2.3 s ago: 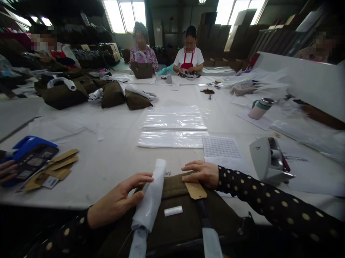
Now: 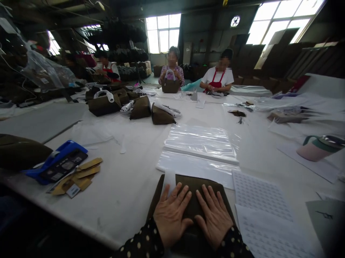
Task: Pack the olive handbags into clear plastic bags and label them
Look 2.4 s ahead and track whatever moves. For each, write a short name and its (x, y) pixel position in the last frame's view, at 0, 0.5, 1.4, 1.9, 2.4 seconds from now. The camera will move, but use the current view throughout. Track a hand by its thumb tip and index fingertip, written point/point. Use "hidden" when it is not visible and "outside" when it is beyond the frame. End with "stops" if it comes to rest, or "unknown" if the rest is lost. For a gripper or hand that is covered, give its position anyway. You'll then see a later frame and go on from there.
left hand: (191, 221)/(194, 195) (186, 211)/(186, 187) (159, 173)/(159, 171) (179, 162)/(178, 161) (184, 152)/(181, 151)
right hand: (200, 212)/(198, 193) (197, 209)/(193, 192) (243, 195)/(239, 181) (211, 170)/(207, 167) (211, 155)/(210, 158)

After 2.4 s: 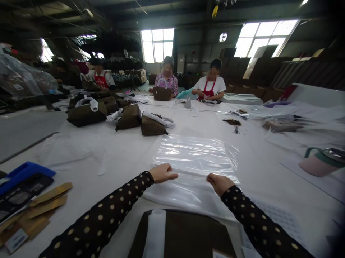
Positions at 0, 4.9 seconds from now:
clear plastic bag: (189, 192) outside

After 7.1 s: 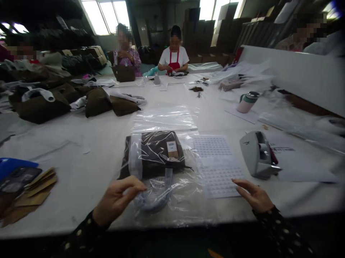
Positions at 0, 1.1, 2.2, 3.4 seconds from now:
clear plastic bag: (161, 176) (161, 176) (161, 176) (148, 178)
left hand: (139, 189)/(143, 193) (210, 165)/(207, 159) (209, 169)/(207, 162) (142, 171)/(145, 165)
right hand: (236, 190)/(233, 183) (217, 168)/(216, 165) (214, 170)/(212, 168) (164, 146)/(170, 148)

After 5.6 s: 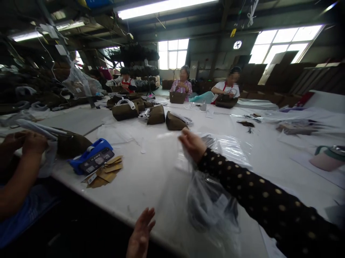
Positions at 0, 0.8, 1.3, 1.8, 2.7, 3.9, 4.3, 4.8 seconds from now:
olive handbag with wrapped handles: (212, 201) (229, 197) (221, 187) (214, 160) (211, 178) (202, 182) (200, 182) (208, 183)
clear plastic bag: (208, 186) (237, 184) (232, 169) (224, 165) (213, 201) (206, 204) (207, 202) (217, 215)
left hand: (139, 237)/(147, 212) (179, 157)/(183, 157) (176, 117)/(179, 124) (173, 157)/(176, 161) (175, 210)/(177, 210) (215, 208)/(217, 194) (215, 208)/(220, 194) (212, 208)/(210, 192)
right hand: (180, 139)/(180, 144) outside (325, 144)/(326, 144) (324, 196)/(310, 196) (218, 257)/outside outside outside outside

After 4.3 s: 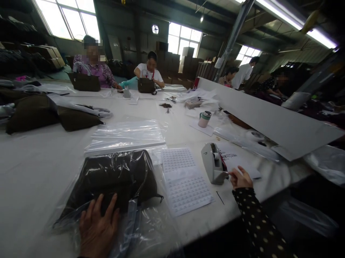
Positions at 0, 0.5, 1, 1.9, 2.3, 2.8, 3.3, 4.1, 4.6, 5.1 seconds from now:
olive handbag with wrapped handles: (112, 185) (117, 183) (113, 182) (122, 179) (117, 187) (112, 208) (113, 202) (110, 196) (116, 203) (111, 211)
clear plastic bag: (119, 204) (126, 212) (119, 209) (123, 206) (116, 210) (110, 218) (113, 212) (108, 207) (115, 214) (110, 221)
left hand: (116, 210)/(115, 195) (114, 212)/(104, 199) (113, 216)/(104, 201) outside outside outside (107, 239)/(102, 218) (105, 233)/(97, 214) (103, 234)/(93, 217) (104, 236)/(99, 217)
right hand: (229, 168)/(232, 168) (198, 179)/(202, 182) (104, 197)/(111, 187) (156, 216)/(151, 213) (147, 225)/(145, 227) (139, 228)/(150, 232) (141, 228)/(137, 214) unknown

